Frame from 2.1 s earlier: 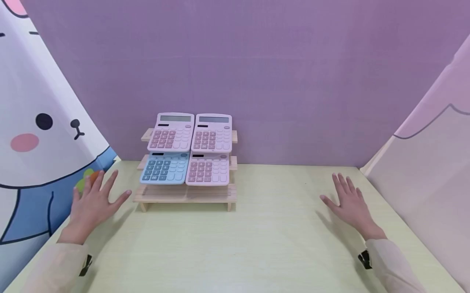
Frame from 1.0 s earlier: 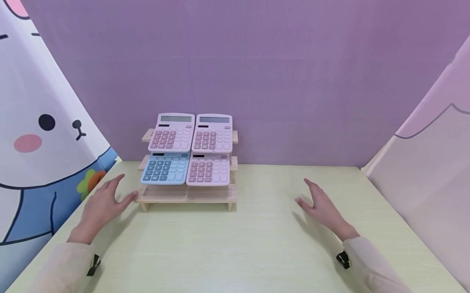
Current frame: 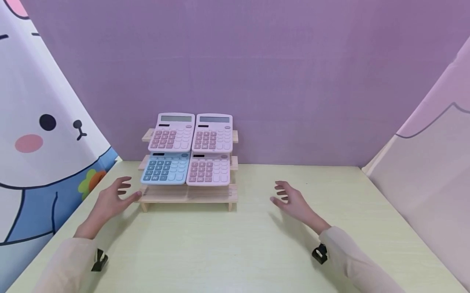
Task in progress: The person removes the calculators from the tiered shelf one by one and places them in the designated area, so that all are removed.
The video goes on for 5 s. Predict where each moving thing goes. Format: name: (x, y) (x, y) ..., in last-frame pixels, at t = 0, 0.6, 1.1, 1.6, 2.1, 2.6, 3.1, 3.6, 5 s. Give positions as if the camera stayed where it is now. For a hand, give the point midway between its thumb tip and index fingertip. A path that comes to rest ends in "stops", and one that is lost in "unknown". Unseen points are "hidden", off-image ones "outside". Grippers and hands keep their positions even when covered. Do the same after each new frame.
right hand: (272, 191) (254, 190) (245, 192) (237, 193) stops

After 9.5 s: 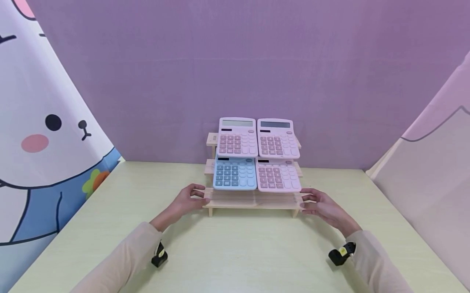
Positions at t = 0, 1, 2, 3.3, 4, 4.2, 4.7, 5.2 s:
right hand: (300, 199) (310, 182) (301, 154) (296, 153) (296, 153) (296, 153) (297, 153) (302, 152)

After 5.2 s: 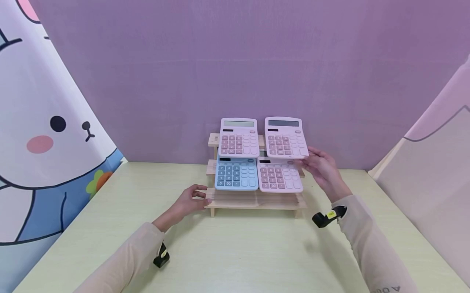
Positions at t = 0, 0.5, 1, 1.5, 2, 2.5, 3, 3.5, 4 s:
pink calculator: (286, 138) (296, 140) (308, 143) (320, 144) (325, 146) (328, 151) (326, 161) (322, 169) (321, 177)
right hand: (303, 153) (315, 155) (328, 158) (340, 160) (346, 161) (348, 167) (346, 176) (343, 184) (341, 190)

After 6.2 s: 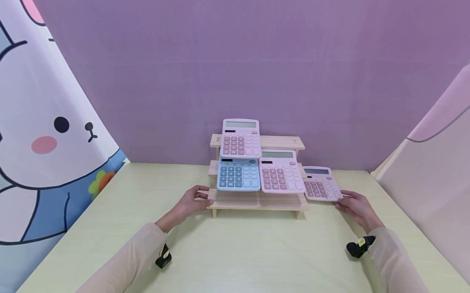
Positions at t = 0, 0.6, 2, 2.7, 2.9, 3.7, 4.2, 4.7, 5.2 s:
right hand: (338, 196) (338, 198) (339, 199) (342, 196) (341, 193) (329, 187) (323, 183) (318, 175) (311, 168)

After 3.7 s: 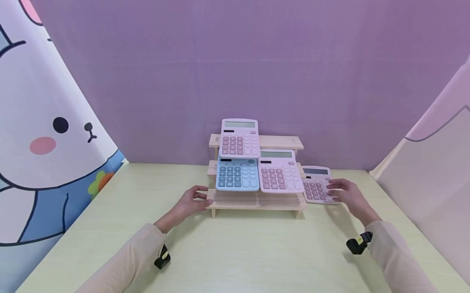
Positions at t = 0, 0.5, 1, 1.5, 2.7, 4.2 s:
right hand: (328, 187) (321, 182) (317, 175) (310, 168) (280, 162) (256, 152)

